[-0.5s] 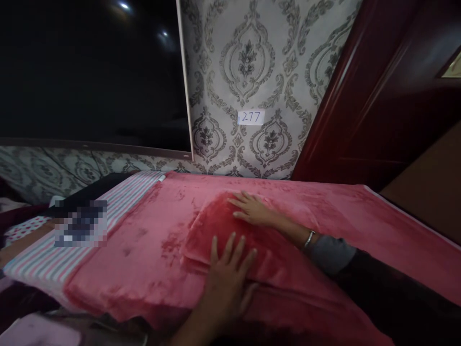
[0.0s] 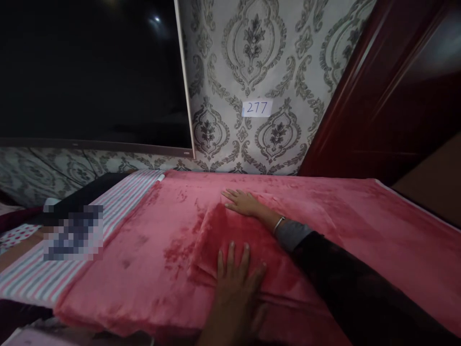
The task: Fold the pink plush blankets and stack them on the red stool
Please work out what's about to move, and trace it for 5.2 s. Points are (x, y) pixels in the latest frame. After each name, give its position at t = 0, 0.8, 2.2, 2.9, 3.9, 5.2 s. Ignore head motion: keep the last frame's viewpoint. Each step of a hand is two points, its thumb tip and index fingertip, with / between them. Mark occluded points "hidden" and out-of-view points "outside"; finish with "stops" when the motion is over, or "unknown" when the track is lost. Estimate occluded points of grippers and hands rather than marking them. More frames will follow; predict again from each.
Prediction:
left hand: (257, 301)/(266, 265) (230, 282)/(235, 251) (279, 249)/(285, 232) (317, 208)/(314, 201) (282, 236)/(282, 218) (280, 305)/(287, 271)
right hand: (224, 206)/(221, 192) (206, 220)/(207, 202) (304, 285)/(294, 252) (302, 290)/(297, 256) (311, 292)/(306, 262) (293, 297)/(284, 270)

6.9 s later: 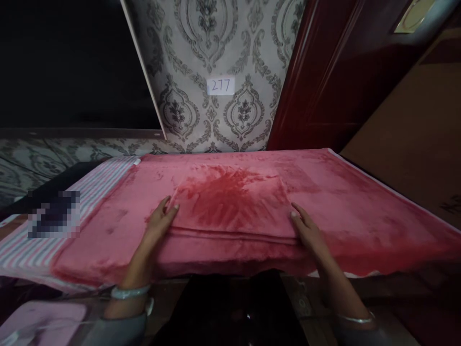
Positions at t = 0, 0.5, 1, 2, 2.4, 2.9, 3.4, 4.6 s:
left hand: (179, 204)/(172, 196) (177, 214)/(174, 206) (211, 211)/(211, 195) (211, 210)/(209, 193) (211, 212)/(209, 195) (191, 234)/(190, 216) (214, 187)/(221, 178) (246, 180)/(247, 172)
right hand: (290, 212)/(290, 204) (294, 211)/(292, 203) (224, 228)/(220, 210) (265, 211)/(267, 195) (273, 222)/(271, 207) (204, 221)/(200, 202) (203, 225)/(199, 208) (228, 228)/(224, 208)

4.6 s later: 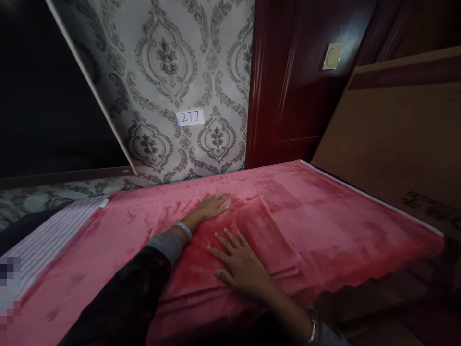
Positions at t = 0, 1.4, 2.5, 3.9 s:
left hand: (229, 207)/(230, 197) (235, 206)/(234, 195) (181, 250)/(182, 230) (143, 307)/(153, 277)
right hand: (214, 274)/(207, 248) (235, 271)/(227, 246) (251, 236)/(249, 219) (286, 271)/(277, 241)

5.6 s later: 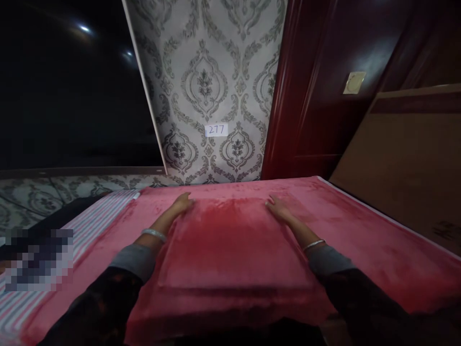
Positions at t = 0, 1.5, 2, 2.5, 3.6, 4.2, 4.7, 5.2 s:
left hand: (197, 196)/(193, 192) (227, 237)/(226, 219) (229, 264)/(231, 241) (203, 277)/(208, 253) (182, 240)/(179, 229) (212, 212)/(208, 202) (212, 217)/(209, 206) (210, 218)/(208, 207)
right hand: (265, 200)/(267, 194) (241, 238)/(241, 222) (245, 260)/(242, 240) (273, 286)/(265, 265) (285, 241)/(283, 227) (251, 210)/(252, 200) (252, 214)/(253, 205) (254, 214)/(253, 205)

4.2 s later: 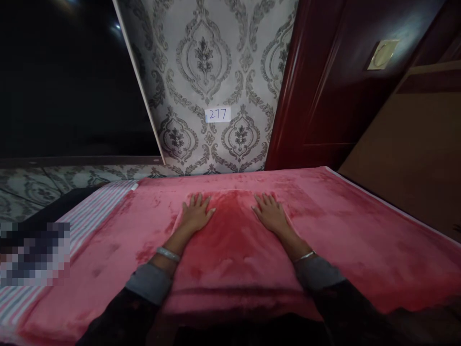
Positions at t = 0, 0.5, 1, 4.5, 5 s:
folded pink plush blanket: (232, 235) (232, 235) (232, 235) (243, 228) (265, 198)
right hand: (254, 202)/(256, 192) (255, 207)/(256, 198) (257, 206)/(256, 197) (287, 221)/(284, 217) (312, 223)/(313, 202)

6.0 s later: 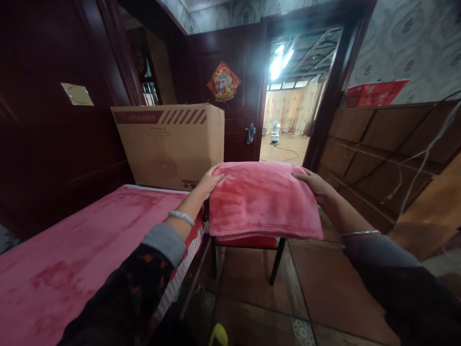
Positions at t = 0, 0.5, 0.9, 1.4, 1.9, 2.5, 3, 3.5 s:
left hand: (229, 175)/(223, 165) (222, 173)/(220, 164) (255, 176)/(250, 163) (255, 179)/(251, 169) (237, 175)/(232, 165) (249, 181)/(242, 168) (264, 178)/(259, 169) (236, 175)/(232, 164)
right hand: (289, 177)/(289, 168) (289, 172)/(292, 164) (264, 167)/(261, 160) (261, 172)/(258, 167) (259, 169)/(257, 163) (286, 167)/(284, 167) (268, 172)/(264, 172) (260, 167)/(257, 162)

